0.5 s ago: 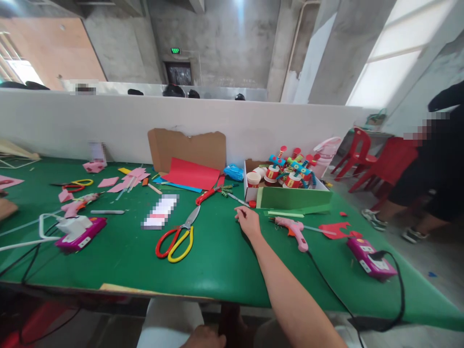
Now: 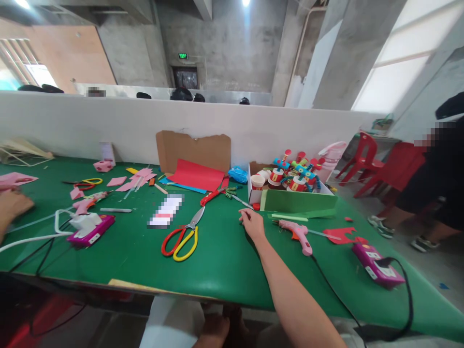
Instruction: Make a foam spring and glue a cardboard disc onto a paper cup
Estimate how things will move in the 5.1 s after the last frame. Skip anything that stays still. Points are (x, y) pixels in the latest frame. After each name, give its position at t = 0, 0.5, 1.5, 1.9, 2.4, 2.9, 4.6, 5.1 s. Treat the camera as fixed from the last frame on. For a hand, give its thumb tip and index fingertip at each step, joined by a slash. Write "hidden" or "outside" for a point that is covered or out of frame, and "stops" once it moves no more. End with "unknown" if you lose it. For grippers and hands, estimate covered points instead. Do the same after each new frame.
left hand: (246, 328)/(252, 336) (224, 300)/(221, 318) (234, 198)/(240, 204) (233, 200)/(237, 203) (236, 201)/(238, 197) (219, 179)/(220, 181) unknown
right hand: (243, 212)/(237, 212) (236, 210)/(235, 218) (235, 204)/(236, 214) (234, 205)/(235, 213) (238, 206)/(235, 211) (234, 210)/(230, 213) (231, 212)/(227, 217) (231, 214)/(228, 219)

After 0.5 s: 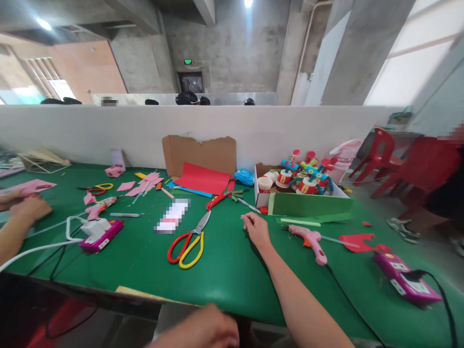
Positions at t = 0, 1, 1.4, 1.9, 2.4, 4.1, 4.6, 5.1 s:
left hand: (231, 315)/(228, 335) (240, 203)/(247, 208) (239, 205)/(244, 207) (242, 206)/(244, 201) (225, 183)/(226, 185) unknown
right hand: (243, 215)/(242, 224) (242, 210)/(243, 220) (240, 211)/(241, 218) (244, 211)/(241, 216) (240, 215)/(236, 218) (237, 217)/(234, 222) stops

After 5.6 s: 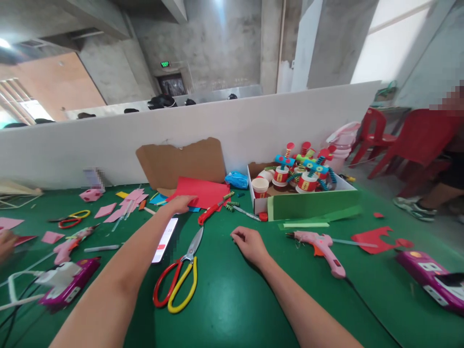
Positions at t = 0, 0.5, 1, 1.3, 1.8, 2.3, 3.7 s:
red paper sheet: (201, 191) (195, 177) (194, 180) (198, 196) (199, 197) (179, 203) (179, 203)
large cardboard sheet: (181, 162) (181, 162) (181, 162) (181, 162) (181, 162) (185, 163) (221, 183)
left hand: (187, 208)/(199, 197) (174, 184)/(177, 185) (170, 188)/(173, 184) (181, 208)/(189, 200) (185, 205)/(195, 194) (188, 159)/(186, 144) (162, 129)/(167, 124)
right hand: (233, 235)/(230, 240) (233, 236)/(229, 240) (233, 236)/(229, 240) (233, 237)/(229, 239) (234, 236)/(230, 240) (234, 236)/(230, 241) (241, 223)/(238, 219)

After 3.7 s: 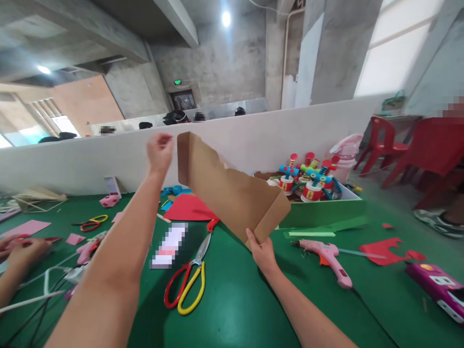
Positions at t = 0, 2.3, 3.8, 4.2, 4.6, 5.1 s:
large cardboard sheet: (228, 191) (239, 195) (210, 179) (189, 179) (193, 179) (194, 180)
cardboard strip with rounded end: (183, 159) (139, 155) (246, 268) stops
left hand: (178, 143)/(181, 139) (103, 158)/(102, 147) (198, 164)/(201, 162) (188, 167)/(190, 165) (193, 170)/(192, 159) (199, 227)/(201, 228)
right hand: (246, 230)/(244, 226) (249, 225)/(251, 225) (246, 227)/(247, 222) (248, 226)/(246, 225) (247, 225)/(245, 226) (253, 221)/(246, 227)

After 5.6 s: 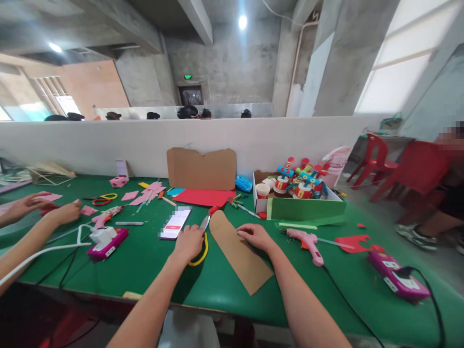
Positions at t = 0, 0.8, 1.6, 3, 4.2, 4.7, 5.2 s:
cardboard strip with rounded end: (240, 253) (240, 253) (240, 253) (235, 249) (249, 254) (239, 255) (233, 262)
large red and yellow scissors: (199, 244) (197, 243) (197, 243) (197, 243) (200, 229) (198, 226) (203, 227)
smartphone: (175, 222) (175, 222) (175, 222) (175, 222) (175, 222) (170, 221) (163, 225)
left hand: (200, 232)/(205, 228) (209, 206)/(208, 205) (209, 203)/(207, 203) (208, 205)/(210, 200) (191, 225)/(190, 221) (173, 226)/(165, 221) (202, 226)/(206, 217)
right hand: (238, 231)/(236, 232) (241, 225)/(239, 229) (240, 223)/(238, 228) (230, 259)/(229, 243) (240, 259)/(236, 250) (231, 265)/(226, 255) (222, 277)/(219, 262)

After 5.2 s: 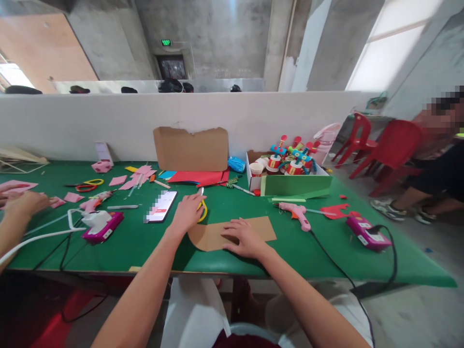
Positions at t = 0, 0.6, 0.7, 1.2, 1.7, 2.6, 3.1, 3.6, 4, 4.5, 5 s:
large red and yellow scissors: (200, 206) (187, 201) stops
red and white paper cup: (257, 169) (257, 169) (257, 169) (257, 169) (257, 169) (257, 169) (256, 168) (257, 167) (268, 133) (226, 243) (225, 231)
left hand: (200, 205)/(202, 196) (201, 205)/(206, 198) (211, 222)/(214, 211) (207, 238)/(216, 231) (225, 247)/(230, 236) (217, 242)/(222, 233) (210, 243)/(219, 237) (212, 245)/(220, 239) (213, 243)/(221, 238) (230, 251)/(220, 225) (230, 237)/(221, 221)
right hand: (223, 246)/(219, 235) (223, 243)/(221, 230) (234, 238)/(232, 224) (241, 253)/(240, 229) (240, 257)/(236, 239) (238, 199)/(236, 198) (259, 171)/(257, 170) (257, 171)/(259, 171) (278, 138)/(275, 141) (228, 234)/(229, 235) (237, 255)/(234, 237)

